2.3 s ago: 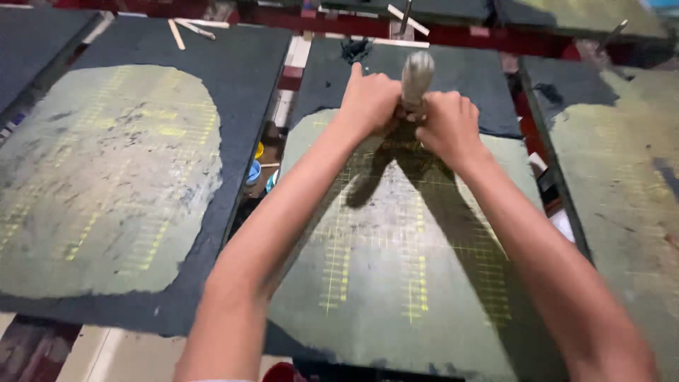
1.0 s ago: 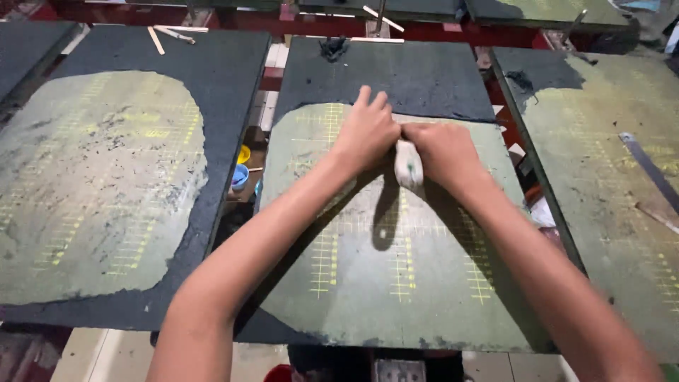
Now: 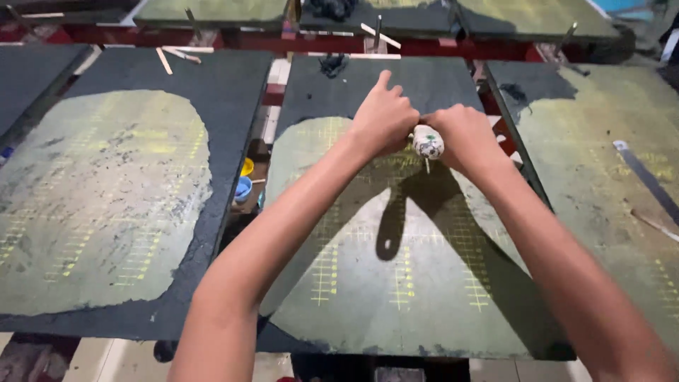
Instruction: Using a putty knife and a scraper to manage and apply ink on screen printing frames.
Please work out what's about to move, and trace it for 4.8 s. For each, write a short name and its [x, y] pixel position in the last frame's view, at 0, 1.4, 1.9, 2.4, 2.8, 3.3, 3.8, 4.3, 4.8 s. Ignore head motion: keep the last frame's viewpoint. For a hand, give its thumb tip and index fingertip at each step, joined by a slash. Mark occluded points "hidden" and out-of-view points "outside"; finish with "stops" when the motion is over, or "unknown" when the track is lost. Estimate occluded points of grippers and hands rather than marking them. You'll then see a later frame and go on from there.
metal putty knife with paint-stained white handle: [425, 138] [444, 150] [427, 128] [414, 118] [391, 131] [387, 132] [365, 125] [362, 102] [329, 107]
left hand: [401, 132]/[403, 123] [417, 129]/[416, 137] [396, 121]/[399, 125] [394, 123]/[391, 120] [377, 140]/[372, 122] [373, 129]/[371, 120] [346, 122]/[347, 130] [346, 116]/[344, 109] [298, 125]/[299, 127]
right hand: [441, 144]/[425, 133] [435, 134]/[430, 130] [435, 125]/[433, 141] [420, 137]/[430, 129] [405, 144]/[404, 134] [392, 128]/[395, 129] [388, 130]/[383, 132] [382, 118]/[388, 113] [368, 120]/[335, 107]

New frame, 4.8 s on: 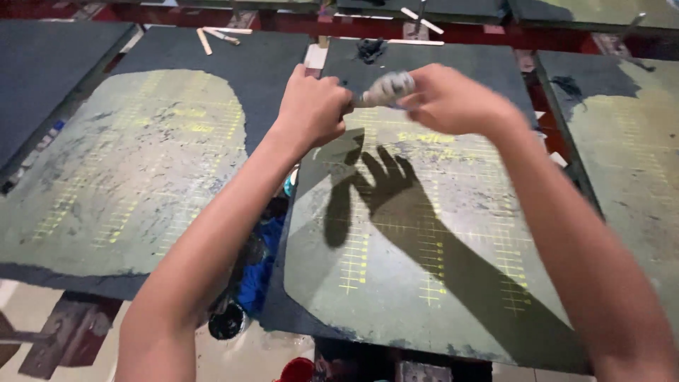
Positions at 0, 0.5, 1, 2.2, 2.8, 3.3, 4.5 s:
metal putty knife with paint-stained white handle: [373, 97] [367, 163] [340, 189] [361, 191] [362, 177] [348, 183] [337, 171]
left hand: [337, 114]/[338, 117] [326, 146]/[331, 127] [276, 161]/[296, 157] [281, 156]/[284, 162] [279, 146]/[290, 156] [286, 153]/[294, 159] [282, 152]/[288, 159]
right hand: [416, 113]/[381, 98] [370, 171]/[358, 164] [324, 208]/[313, 194] [361, 217]/[331, 187] [363, 199]/[334, 173] [345, 201]/[327, 181] [333, 189]/[321, 176]

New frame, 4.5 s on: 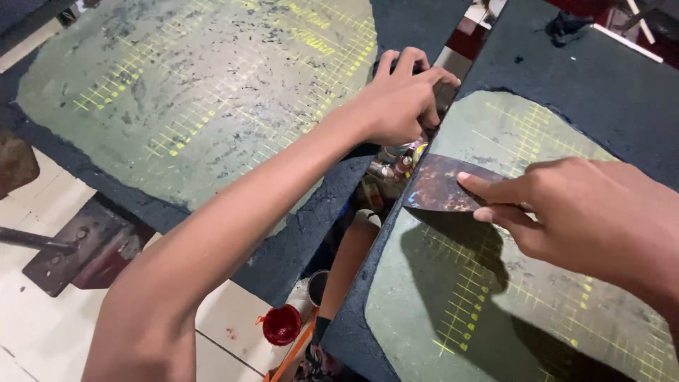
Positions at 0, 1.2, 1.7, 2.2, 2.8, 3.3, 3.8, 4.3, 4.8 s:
metal putty knife with paint-stained white handle: [504, 194] [499, 233] [501, 231] [509, 297] [488, 301] [543, 328] [510, 335] [500, 310] [497, 308]
left hand: [417, 124]/[421, 136] [420, 129]/[422, 142] [417, 124]/[426, 145] [416, 128]/[427, 150] [419, 136]/[432, 137] stops
right hand: [489, 218]/[469, 187] [482, 262]/[452, 212] [492, 262]/[454, 207] [489, 343]/[457, 269] [451, 327]/[432, 264] [500, 360]/[481, 273] [450, 364]/[423, 268] [451, 344]/[414, 264] [445, 340]/[408, 262]

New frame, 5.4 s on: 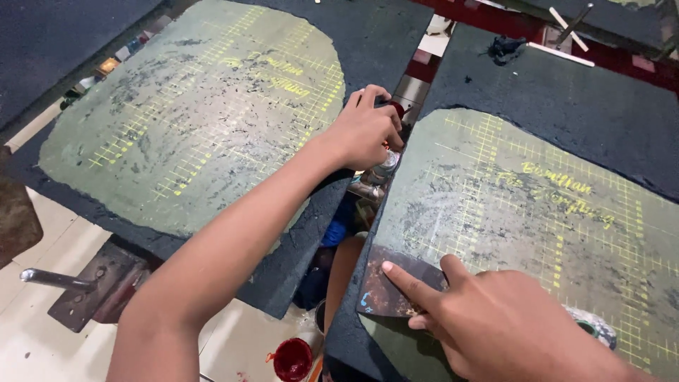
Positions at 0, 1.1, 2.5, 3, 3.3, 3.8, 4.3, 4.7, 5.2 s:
metal putty knife with paint-stained white handle: [462, 295] [467, 291] [469, 281] [476, 281] [477, 276] [477, 276] [480, 273] [472, 274] [472, 255]
right hand: [416, 327]/[382, 265] [421, 322]/[391, 266] [431, 311]/[400, 260] [428, 310]/[398, 257] [433, 304]/[400, 261] [432, 302]/[399, 259] [436, 301]/[404, 261] [442, 294]/[393, 253] [432, 286]/[406, 242]

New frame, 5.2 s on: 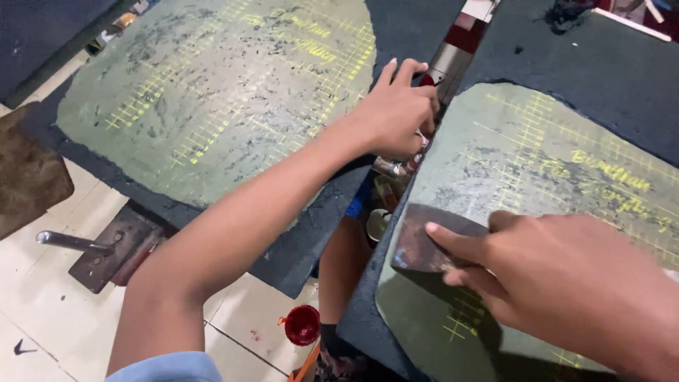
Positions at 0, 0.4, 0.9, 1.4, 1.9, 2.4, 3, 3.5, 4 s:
metal putty knife with paint-stained white handle: [504, 251] [503, 256] [520, 264] [503, 261] [535, 262] [507, 256] [541, 243] [507, 267] [489, 259]
left hand: [415, 137]/[423, 138] [420, 140]/[419, 138] [419, 139]/[421, 136] [419, 142]/[417, 141] [412, 135]/[411, 140] [405, 146]/[410, 141] [404, 135]/[409, 146] [413, 138]/[415, 144] [412, 143]/[417, 137]
right hand: [455, 280]/[430, 230] [452, 278]/[420, 224] [460, 287]/[433, 231] [462, 273]/[415, 229] [480, 304]/[449, 236] [449, 274]/[419, 232] [488, 275]/[451, 212] [446, 291]/[421, 238] [456, 276]/[414, 245]

